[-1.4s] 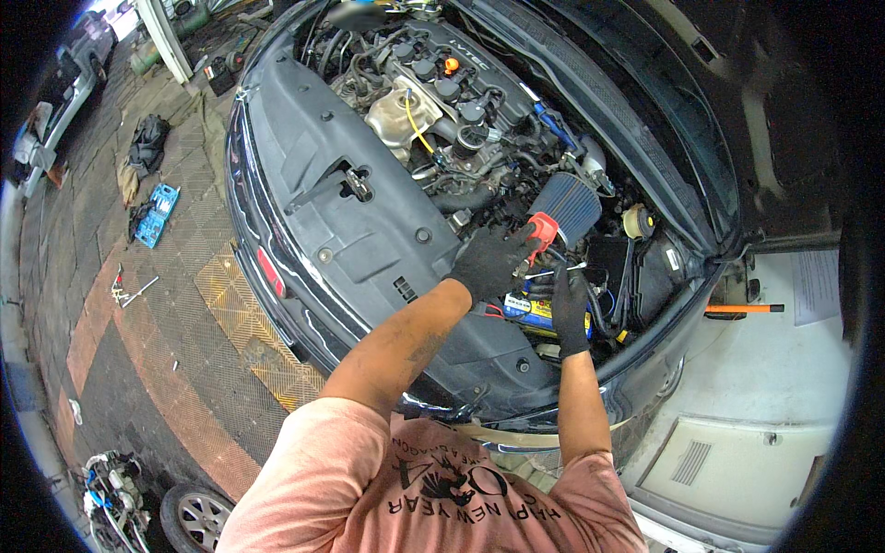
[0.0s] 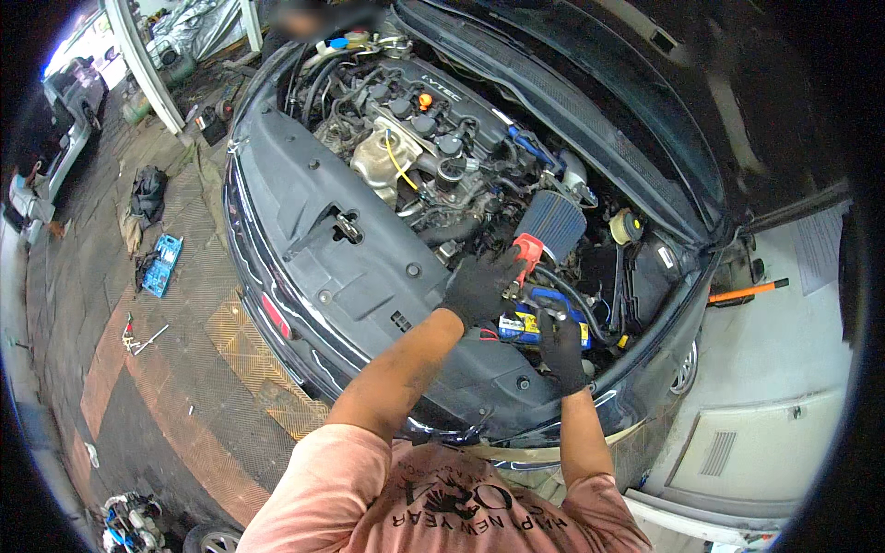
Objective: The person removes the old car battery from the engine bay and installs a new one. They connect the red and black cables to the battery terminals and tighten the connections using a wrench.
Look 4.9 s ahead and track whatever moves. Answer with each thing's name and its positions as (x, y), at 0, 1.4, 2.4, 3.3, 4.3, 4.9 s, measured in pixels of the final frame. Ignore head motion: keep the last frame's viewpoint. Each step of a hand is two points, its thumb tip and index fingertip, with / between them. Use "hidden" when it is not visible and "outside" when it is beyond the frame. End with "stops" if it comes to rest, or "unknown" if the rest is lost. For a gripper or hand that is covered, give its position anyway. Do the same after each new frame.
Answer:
small metal ratchet wrench: (542, 307) (545, 289) (542, 289) (528, 310) (538, 296) (652, 417)
right hand: (542, 315)/(541, 306) (548, 289)/(543, 294) (547, 284)/(537, 294) (523, 321)/(525, 304) (529, 309)/(531, 299) (656, 410)/(647, 411)

